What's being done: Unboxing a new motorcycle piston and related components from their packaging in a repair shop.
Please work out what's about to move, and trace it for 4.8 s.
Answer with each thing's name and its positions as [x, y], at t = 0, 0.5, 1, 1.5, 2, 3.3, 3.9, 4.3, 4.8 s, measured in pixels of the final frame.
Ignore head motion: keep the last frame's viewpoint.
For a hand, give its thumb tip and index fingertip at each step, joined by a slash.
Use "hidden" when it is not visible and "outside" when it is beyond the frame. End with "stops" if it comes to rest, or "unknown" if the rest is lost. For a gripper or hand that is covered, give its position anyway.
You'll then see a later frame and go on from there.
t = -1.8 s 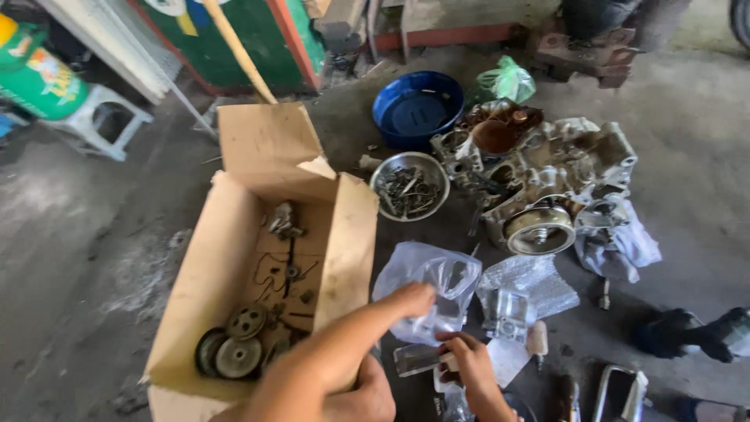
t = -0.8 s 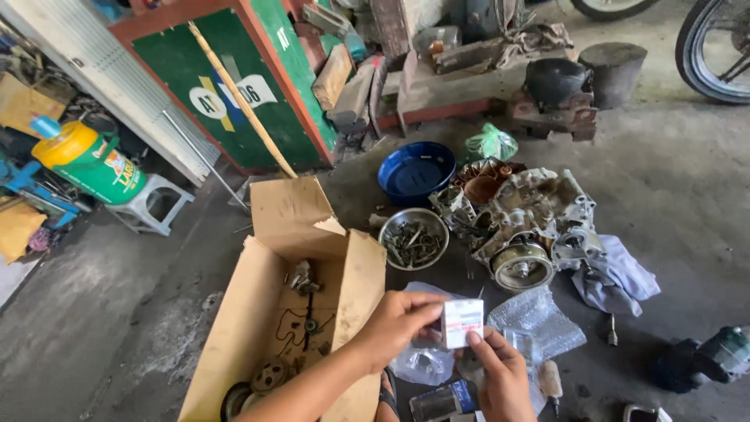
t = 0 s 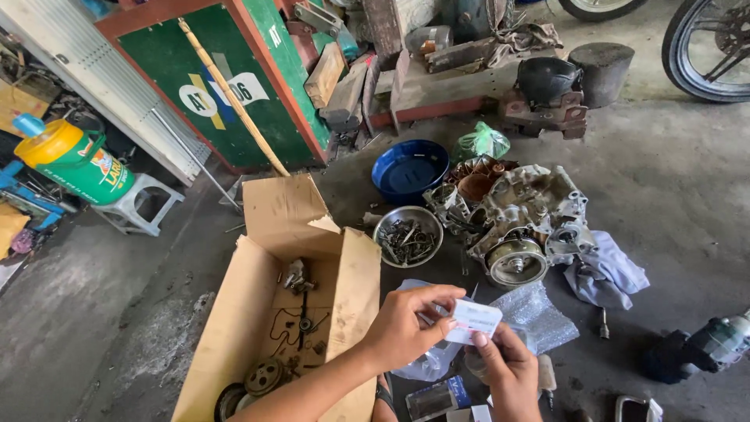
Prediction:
small white parts box: [473, 322] [476, 327] [480, 327] [476, 338] [478, 336] [474, 349] [472, 353] [470, 358] [469, 363]
left hand: [446, 325]/[461, 298] [457, 332]/[471, 307] [458, 330]/[468, 318] [461, 342]/[465, 334] [456, 341]/[467, 328] [449, 353]/[459, 337] [452, 351]/[472, 323] [449, 360]/[470, 338] [457, 359]/[470, 337]
right hand: [481, 340]/[478, 324] [484, 336]/[469, 323] [480, 341]/[482, 324] [476, 347]/[475, 314] [471, 352]/[481, 316] [482, 347]/[473, 346] [477, 350]/[472, 355] [472, 357]/[466, 358] [472, 361]/[462, 358]

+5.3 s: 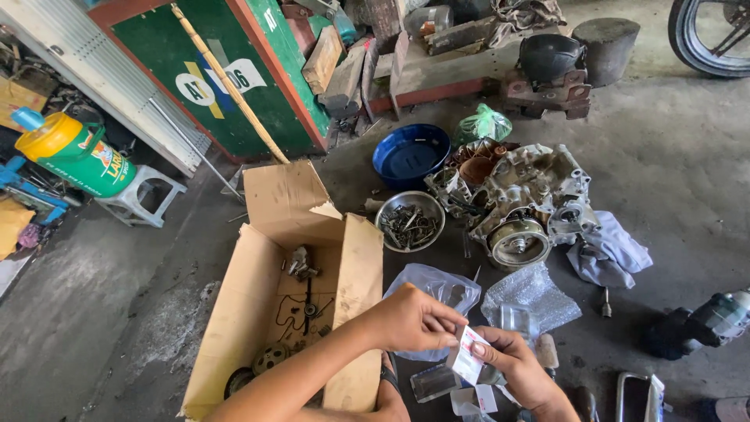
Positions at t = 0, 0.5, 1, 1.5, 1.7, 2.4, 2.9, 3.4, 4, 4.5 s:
small white parts box: [469, 355] [467, 355] [476, 351] [471, 352] [472, 349] [478, 348] [478, 354] [484, 337] [482, 314] [475, 324]
left hand: [448, 343]/[463, 321] [448, 337]/[450, 331] [460, 346]/[472, 334] [455, 341]/[463, 336] [456, 335]/[461, 332] [465, 350]/[487, 331] [465, 350]/[486, 331] [471, 338]/[484, 322] [476, 333]/[487, 317] [469, 345]/[494, 299]
right hand: [474, 346]/[462, 348] [471, 347]/[459, 344] [481, 342]/[468, 339] [477, 344]/[464, 338] [479, 342]/[467, 338] [481, 345]/[473, 341] [478, 347]/[467, 342] [490, 335]/[483, 325] [488, 323]/[476, 291] [490, 339]/[474, 306]

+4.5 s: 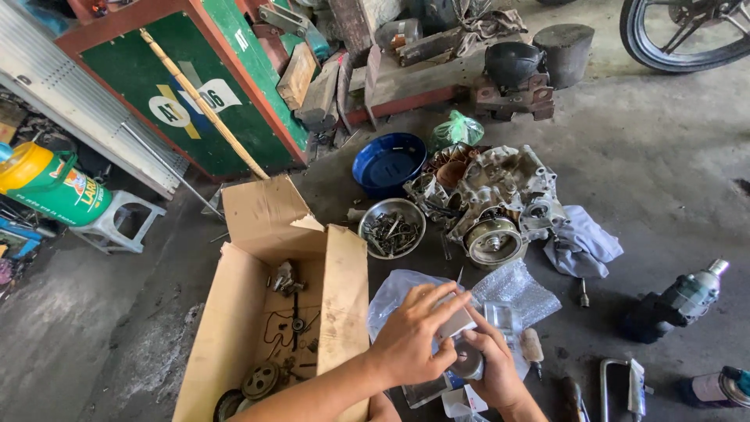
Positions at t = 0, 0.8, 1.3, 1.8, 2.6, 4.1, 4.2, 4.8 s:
small white parts box: [455, 321] [442, 317] [451, 319] [455, 321] [463, 318] [461, 324] [461, 327] [456, 338]
left hand: [447, 342]/[468, 295] [443, 341]/[460, 309] [451, 342]/[469, 311] [449, 333]/[472, 300] [443, 326]/[449, 314] [438, 321]/[444, 314] [437, 319]/[444, 314] [440, 331]/[448, 321]
right hand: [471, 335]/[455, 304] [463, 329]/[450, 322] [459, 332]/[446, 317] [453, 334]/[454, 299] [463, 337]/[459, 318] [459, 342]/[456, 320] [460, 339]/[456, 319] [459, 329]/[449, 323]

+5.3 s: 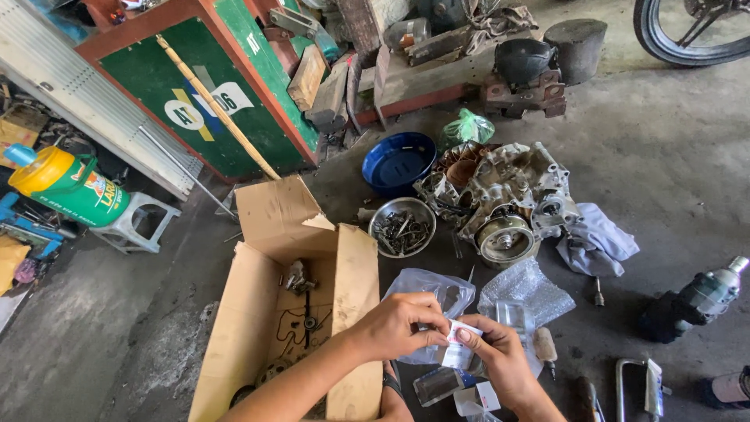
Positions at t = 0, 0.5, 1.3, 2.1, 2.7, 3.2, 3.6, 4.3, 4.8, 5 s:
small white parts box: [461, 345] [456, 347] [489, 331] [473, 331] [472, 334] [482, 325] [468, 332] [474, 321] [469, 404] [469, 404]
small clear pouch with brown paper: hidden hidden hidden hidden hidden [467, 300] [451, 310] [436, 292] [442, 327] [446, 334]
left hand: [443, 343]/[446, 337] [445, 344]/[432, 337] [467, 337]/[477, 323] [453, 335]/[458, 317] [448, 331]/[458, 305] [458, 325]/[469, 319] [448, 327]/[457, 313] [422, 290]/[413, 275] [433, 325]/[430, 326] [432, 336]/[426, 338]
right hand: [460, 334]/[450, 330] [455, 333]/[447, 338] [494, 320]/[483, 317] [477, 328]/[473, 318] [489, 322]/[471, 316] [497, 320]/[490, 310] [478, 327]/[479, 316] [493, 311]/[483, 309] [480, 311]/[450, 334] [465, 325]/[462, 326]

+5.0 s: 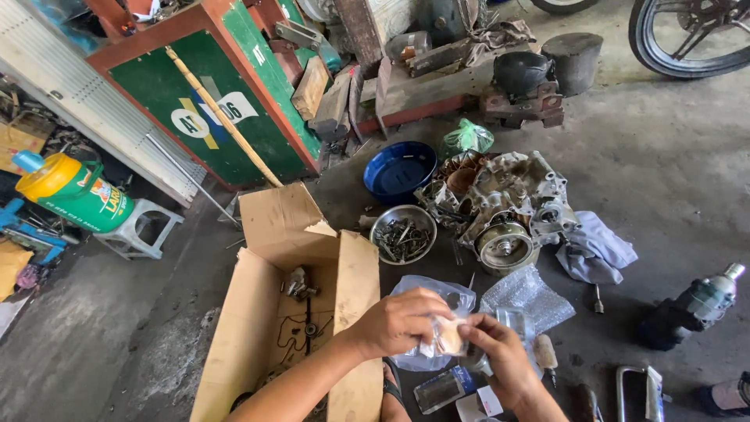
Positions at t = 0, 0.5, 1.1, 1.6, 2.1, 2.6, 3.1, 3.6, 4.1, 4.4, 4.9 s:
small clear pouch with brown paper: [446, 336] [453, 318] [450, 317] [446, 329] [455, 311] [460, 315] [461, 311] [455, 318] [453, 327] [451, 335] [476, 355]
piston ring set: hidden hidden hidden hidden [444, 316] [446, 320] [443, 310] [435, 319] [431, 328] stops
left hand: [432, 337]/[426, 340] [431, 310]/[430, 315] [435, 303]/[437, 301] [455, 304]/[435, 311] [437, 316]/[439, 273] [441, 318]/[447, 273] [442, 301]/[444, 290] [444, 296]/[448, 296] [452, 319]/[454, 307] [459, 318]/[456, 309] [468, 351]/[468, 352]
right hand: [466, 328]/[462, 329] [477, 322]/[473, 318] [461, 333]/[469, 299] [452, 338]/[449, 332] [481, 319]/[476, 312] [481, 320]/[483, 330] [495, 311]/[478, 316] [472, 324]/[471, 326] [475, 320]/[469, 322] [469, 324]/[468, 328] [498, 322]/[500, 321]

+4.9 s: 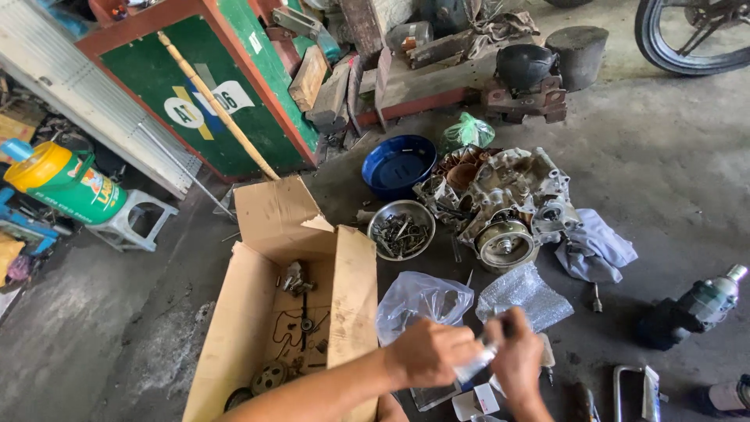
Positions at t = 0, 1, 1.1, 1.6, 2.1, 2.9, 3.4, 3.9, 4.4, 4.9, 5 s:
metal piston: hidden hidden hidden hidden [471, 362] [471, 364] [470, 362] [470, 359] [469, 357] [484, 346] [494, 342]
small clear pouch with brown paper: [475, 358] [444, 336] [443, 336] [412, 295] [431, 330] [437, 332] [441, 328] [443, 324] [442, 311] [432, 303] [433, 303]
piston ring set: [429, 334] [430, 336] [429, 335] [421, 331] [413, 328] [421, 330] [428, 331] [434, 328] [448, 319] [477, 306] [486, 301]
left hand: [467, 354]/[467, 355] [452, 303]/[454, 311] [452, 303]/[453, 310] [414, 272]/[419, 283] [437, 302]/[444, 301] [445, 301]/[434, 306] [449, 301]/[443, 308] [452, 301]/[450, 304] [445, 289]/[451, 290] [436, 302]/[435, 286] [435, 302]/[436, 289]
right hand: [496, 324]/[498, 323] [461, 342]/[469, 355] [458, 342]/[468, 358] [423, 389]/[437, 397] [461, 328]/[456, 328] [462, 329]/[453, 327] [447, 339]/[467, 341] [452, 334]/[450, 333] [466, 330]/[463, 327] [492, 316]/[485, 316] [500, 313]/[493, 315]

